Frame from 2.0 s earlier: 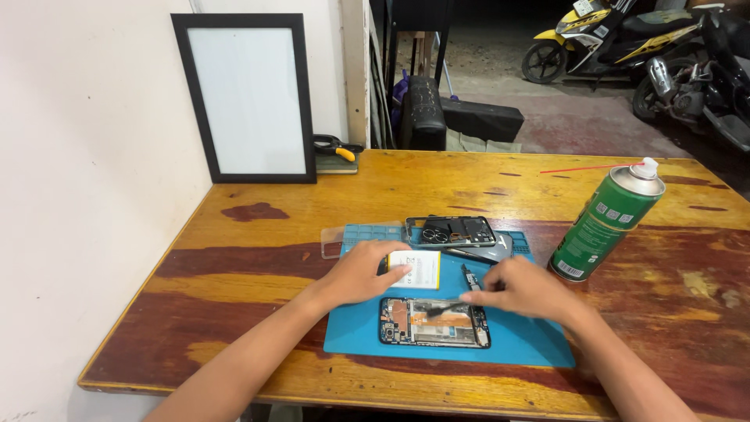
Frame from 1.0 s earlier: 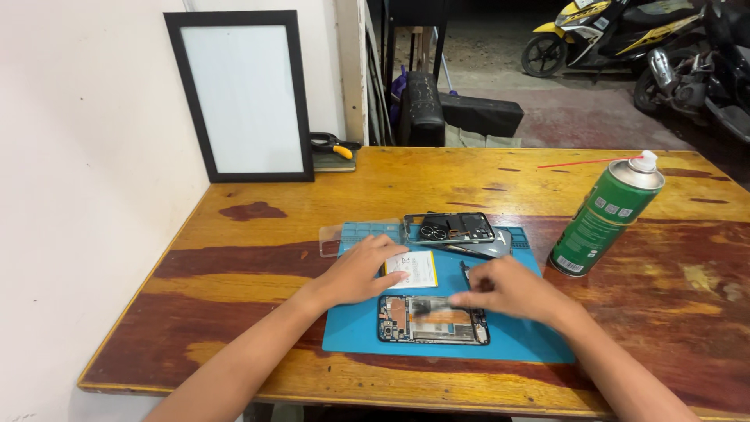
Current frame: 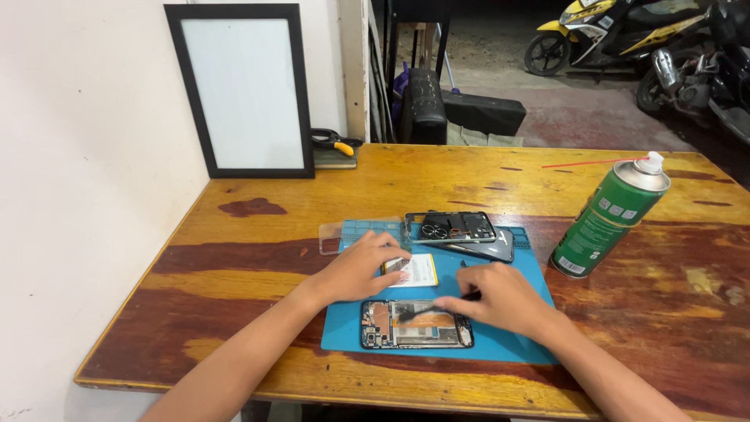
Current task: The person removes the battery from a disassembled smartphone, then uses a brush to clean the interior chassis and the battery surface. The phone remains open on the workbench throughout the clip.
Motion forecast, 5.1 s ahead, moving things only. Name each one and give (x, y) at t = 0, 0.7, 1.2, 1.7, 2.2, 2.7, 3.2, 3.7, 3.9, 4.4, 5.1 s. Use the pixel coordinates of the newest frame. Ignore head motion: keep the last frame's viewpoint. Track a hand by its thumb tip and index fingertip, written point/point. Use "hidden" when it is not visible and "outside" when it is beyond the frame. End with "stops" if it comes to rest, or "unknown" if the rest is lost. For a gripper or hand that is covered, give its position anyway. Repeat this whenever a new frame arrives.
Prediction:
black cleaning brush: (438, 307) (412, 327) (416, 320) (429, 315) (447, 292) (442, 295) (443, 298) (438, 292) (429, 305) (444, 290) (431, 309)
open smartphone chassis with orange ribbon: (416, 325) (416, 323) (416, 323) (418, 322) (421, 321) (427, 321) (434, 314) stops
left hand: (404, 279)/(409, 258) (405, 280)/(410, 261) (404, 279)/(411, 258) (393, 314)/(407, 266) (373, 326)/(380, 288) (382, 349)/(383, 295) (392, 344)/(394, 289) (380, 346)/(395, 288) (380, 346)/(395, 289) (371, 247)/(369, 242) (354, 280)/(352, 275)
right hand: (440, 305)/(470, 298) (433, 329)/(422, 318) (438, 324)/(423, 313) (445, 319)/(436, 312) (454, 293)/(464, 293) (452, 300)/(461, 292) (452, 302)/(465, 294) (446, 292)/(471, 289) (435, 306)/(461, 299) (449, 293)/(475, 289) (440, 315)/(458, 306)

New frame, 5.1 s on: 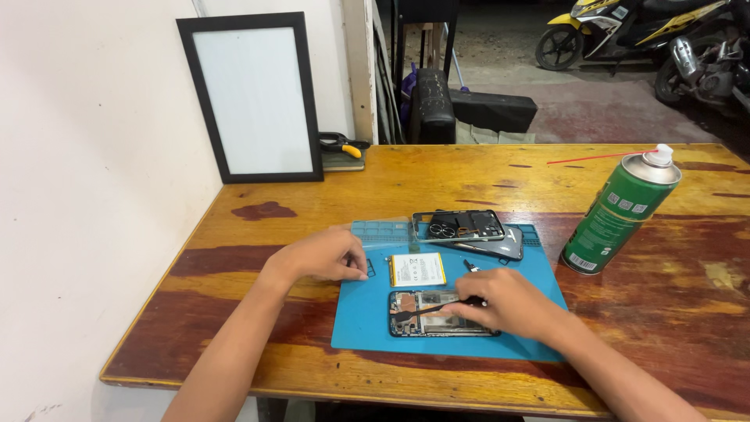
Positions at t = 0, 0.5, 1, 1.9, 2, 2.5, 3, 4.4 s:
black cleaning brush: (438, 308) (443, 308) (449, 301) (448, 302) (451, 303) (443, 314) (451, 301) (454, 288)
small black square camera cover: (353, 265) (353, 265) (353, 265) (353, 265) (353, 265) (357, 243) (401, 275) (386, 265)
left hand: (362, 280)/(360, 275) (382, 249)/(381, 246) (365, 263)/(367, 258) (381, 237)/(386, 235) (372, 234)/(368, 233) (368, 254)/(369, 245) (404, 271)/(415, 257) (388, 266)/(395, 264)
right hand: (448, 314)/(466, 305) (454, 314)/(469, 305) (456, 308)/(478, 300) (458, 305)/(470, 297) (460, 306)/(473, 301) (451, 318)/(467, 314) (457, 305)/(467, 299) (462, 290)/(486, 292)

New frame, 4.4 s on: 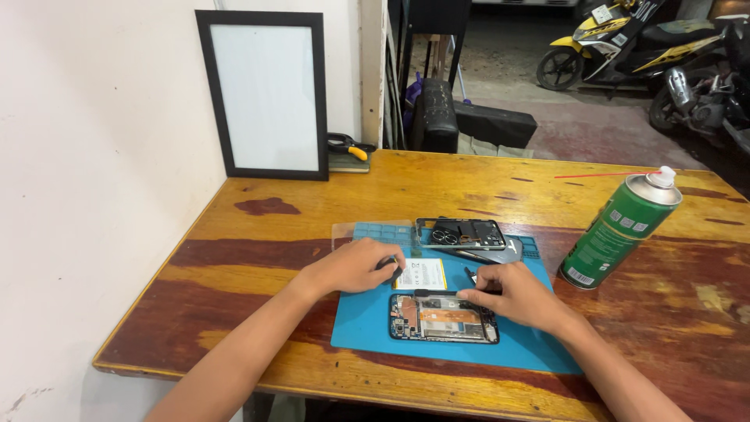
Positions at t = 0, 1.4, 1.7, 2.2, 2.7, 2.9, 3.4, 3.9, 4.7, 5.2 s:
black cleaning brush: (455, 293) (457, 293) (443, 310) (454, 296) (458, 294) (446, 305) (445, 311) (451, 301) (447, 315) (447, 302)
open smartphone chassis with orange ribbon: (443, 319) (443, 319) (443, 319) (443, 319) (443, 319) (427, 321) (422, 324) (419, 324) (420, 324) (413, 325)
left hand: (391, 267)/(398, 266) (400, 272)/(404, 264) (400, 273)/(404, 264) (397, 274)/(402, 265) (399, 273)/(403, 263) (399, 271)/(405, 263) (400, 273)/(404, 263) (398, 309)/(405, 266) (399, 309)/(404, 267) (352, 329)/(403, 271)
right hand: (463, 296)/(486, 300) (461, 294)/(489, 300) (449, 316)/(475, 314) (459, 298)/(491, 300) (461, 295)/(492, 295) (449, 308)/(477, 306) (449, 315)/(480, 313) (456, 304)/(486, 303) (453, 320)/(482, 316) (457, 308)/(467, 301)

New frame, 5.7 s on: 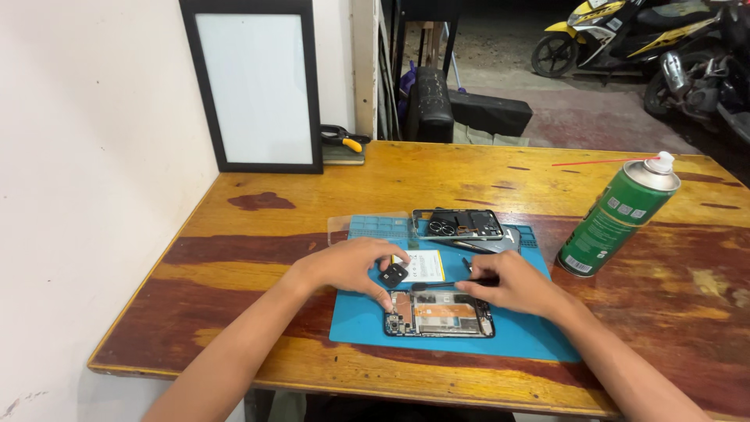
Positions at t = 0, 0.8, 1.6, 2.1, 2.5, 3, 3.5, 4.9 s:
black cleaning brush: (455, 284) (450, 299) (454, 297) (451, 305) (447, 304) (437, 311) (433, 320) (438, 287)
left hand: (385, 312)/(406, 263) (385, 314)/(407, 262) (387, 314)/(408, 261) (386, 314)/(408, 262) (386, 313)/(408, 262) (386, 313)/(409, 261) (386, 312)/(408, 262) (396, 285)/(411, 260)
right hand: (457, 288)/(481, 287) (451, 297)/(484, 299) (457, 293)/(493, 296) (455, 302)/(484, 301) (447, 300)/(481, 301) (439, 313)/(465, 312) (437, 317)/(469, 317) (442, 291)/(460, 294)

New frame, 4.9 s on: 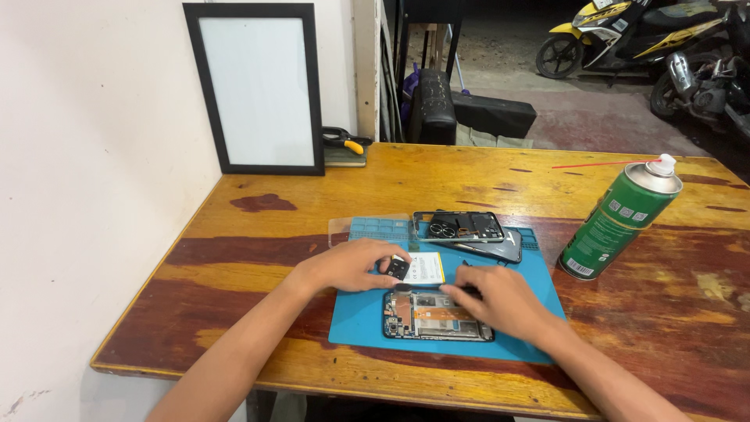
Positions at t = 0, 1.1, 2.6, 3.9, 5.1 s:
black cleaning brush: (438, 287) (445, 294) (434, 317) (447, 313) (475, 297)
left hand: (396, 286)/(411, 261) (397, 281)/(409, 259) (394, 281)/(408, 258) (391, 314)/(408, 260) (396, 307)/(406, 257)
right hand: (443, 291)/(461, 294) (451, 297)/(463, 299) (442, 319)/(465, 323) (452, 310)/(488, 308) (478, 294)/(514, 294)

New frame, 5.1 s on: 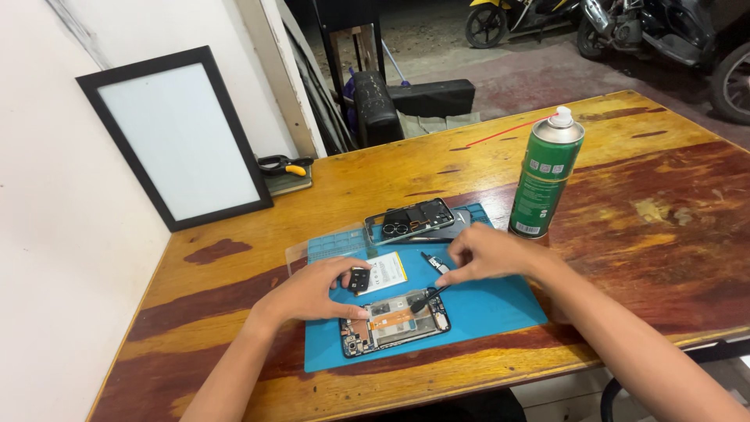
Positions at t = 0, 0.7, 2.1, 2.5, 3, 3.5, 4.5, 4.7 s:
black cleaning brush: (436, 291) (461, 241) (445, 252) (447, 251) (445, 251) (445, 251) (422, 272) (425, 269)
narrow black phone speaker module: (436, 264) (436, 264) (436, 264) (436, 264) (442, 271) (401, 289) (368, 277) (374, 272)
left hand: (365, 321)/(367, 268) (363, 322)/(366, 270) (363, 323)/(367, 270) (363, 321)/(365, 269) (376, 290)/(372, 265) (400, 298)/(396, 286) (374, 276)/(372, 271) (372, 278)/(373, 272)
right hand: (443, 286)/(477, 276) (461, 234)/(477, 233) (453, 259)/(455, 253) (461, 250)/(458, 241) (443, 279)/(437, 265) (412, 292)/(410, 289) (431, 276)/(435, 269) (429, 274)/(437, 271)

